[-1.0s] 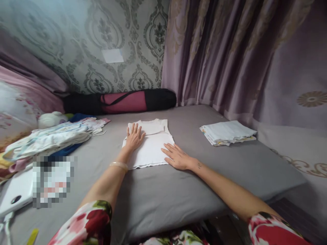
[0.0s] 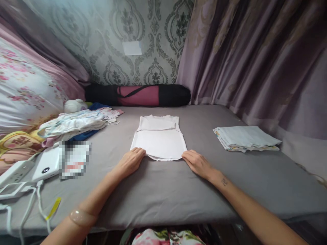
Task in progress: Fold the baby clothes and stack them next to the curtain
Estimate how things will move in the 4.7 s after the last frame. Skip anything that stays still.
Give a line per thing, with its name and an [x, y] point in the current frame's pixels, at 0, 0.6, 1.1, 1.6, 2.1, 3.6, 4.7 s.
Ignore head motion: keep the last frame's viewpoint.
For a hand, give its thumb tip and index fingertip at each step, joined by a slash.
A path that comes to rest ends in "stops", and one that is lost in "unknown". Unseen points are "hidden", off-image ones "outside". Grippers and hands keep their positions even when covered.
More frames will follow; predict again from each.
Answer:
white baby shirt: [159, 139] [159, 139] [160, 138] [161, 145] [162, 138] [162, 135] [162, 135]
right hand: [185, 159]/[182, 161] [187, 155]/[181, 155] [196, 151]/[187, 149] [200, 160]/[193, 163] [187, 131]/[185, 129] [182, 125]/[184, 126] [158, 132]/[156, 126]

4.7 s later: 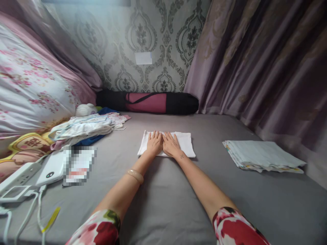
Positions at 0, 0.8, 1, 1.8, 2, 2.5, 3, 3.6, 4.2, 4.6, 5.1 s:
left hand: [162, 140]/[162, 134] [161, 141]/[158, 135] [160, 141]/[157, 135] [156, 143]/[153, 137] [163, 148]/[158, 141] [166, 154]/[160, 142] [156, 145]/[152, 139] [149, 145]/[148, 139] [146, 144]/[146, 139] [142, 143]/[143, 139] [141, 143]/[142, 139]
right hand: [163, 142]/[162, 135] [167, 142]/[173, 134] [172, 142]/[179, 136] [182, 144]/[186, 137] [182, 144]/[186, 137] [182, 144]/[186, 137] [179, 140]/[183, 134] [173, 140]/[176, 133] [165, 141]/[167, 134] unknown

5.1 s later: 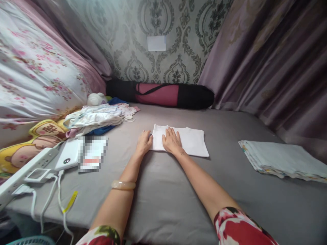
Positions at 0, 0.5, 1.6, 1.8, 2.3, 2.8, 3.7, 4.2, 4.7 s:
left hand: [151, 137]/[152, 133] [148, 135]/[150, 131] [142, 132]/[144, 128] [141, 130]/[143, 128] [149, 131]/[150, 127] [160, 140]/[161, 134] [168, 150]/[163, 136] [176, 142]/[170, 133] [183, 147]/[176, 137]
right hand: [163, 136]/[166, 130] [157, 135]/[161, 129] [146, 134]/[150, 128] [144, 140]/[148, 132] [158, 132]/[162, 126] [168, 132]/[171, 127] [190, 140]/[192, 133] stops

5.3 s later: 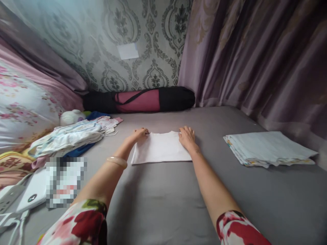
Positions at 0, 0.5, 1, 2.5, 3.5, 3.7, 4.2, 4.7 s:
left hand: [146, 136]/[148, 133] [147, 137]/[147, 136] [142, 136]/[142, 138] [143, 157]/[146, 159] [160, 146]/[159, 138] [159, 146]/[155, 138] [151, 147]/[148, 139] [155, 148]/[152, 141]
right hand: [180, 134]/[179, 132] [182, 135]/[178, 134] [185, 132]/[182, 132] [184, 146]/[183, 148] [163, 146]/[165, 137] [166, 144]/[172, 137] [179, 145]/[184, 137] [174, 147]/[177, 139]

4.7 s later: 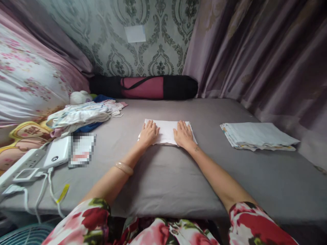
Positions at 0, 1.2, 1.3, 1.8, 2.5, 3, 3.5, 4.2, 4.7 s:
left hand: [158, 129]/[155, 124] [156, 131]/[153, 126] [155, 132]/[152, 127] [150, 130]/[150, 126] [141, 129]/[143, 125] [131, 128]/[134, 122] [131, 127]/[133, 122] [153, 126]/[154, 119] [164, 129]/[165, 122]
right hand: [175, 130]/[179, 123] [177, 127]/[182, 122] [174, 127]/[177, 121] [166, 127]/[169, 122] [153, 128]/[157, 122] [146, 127]/[151, 121] [137, 125]/[143, 121] [160, 124]/[162, 118] [167, 128]/[167, 121]

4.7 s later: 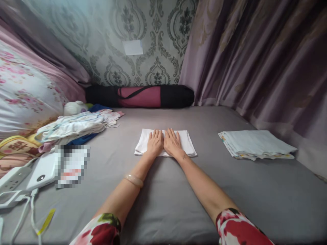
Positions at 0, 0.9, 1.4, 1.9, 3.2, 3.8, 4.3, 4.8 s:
white baby shirt: [166, 142] [166, 142] [166, 142] [166, 142] [166, 143] [165, 145] [172, 143] [234, 140]
left hand: [162, 139]/[162, 132] [162, 135]/[162, 129] [161, 135]/[157, 129] [156, 134]/[151, 129] [143, 138]/[141, 141] [146, 141]/[139, 142] [157, 129]/[153, 130] [211, 125]/[209, 127]
right hand: [165, 138]/[165, 131] [165, 137]/[165, 130] [167, 136]/[170, 129] [172, 135]/[176, 129] [189, 138]/[189, 141] [186, 143]/[186, 143] [193, 144]/[193, 145] [260, 137]/[260, 139]

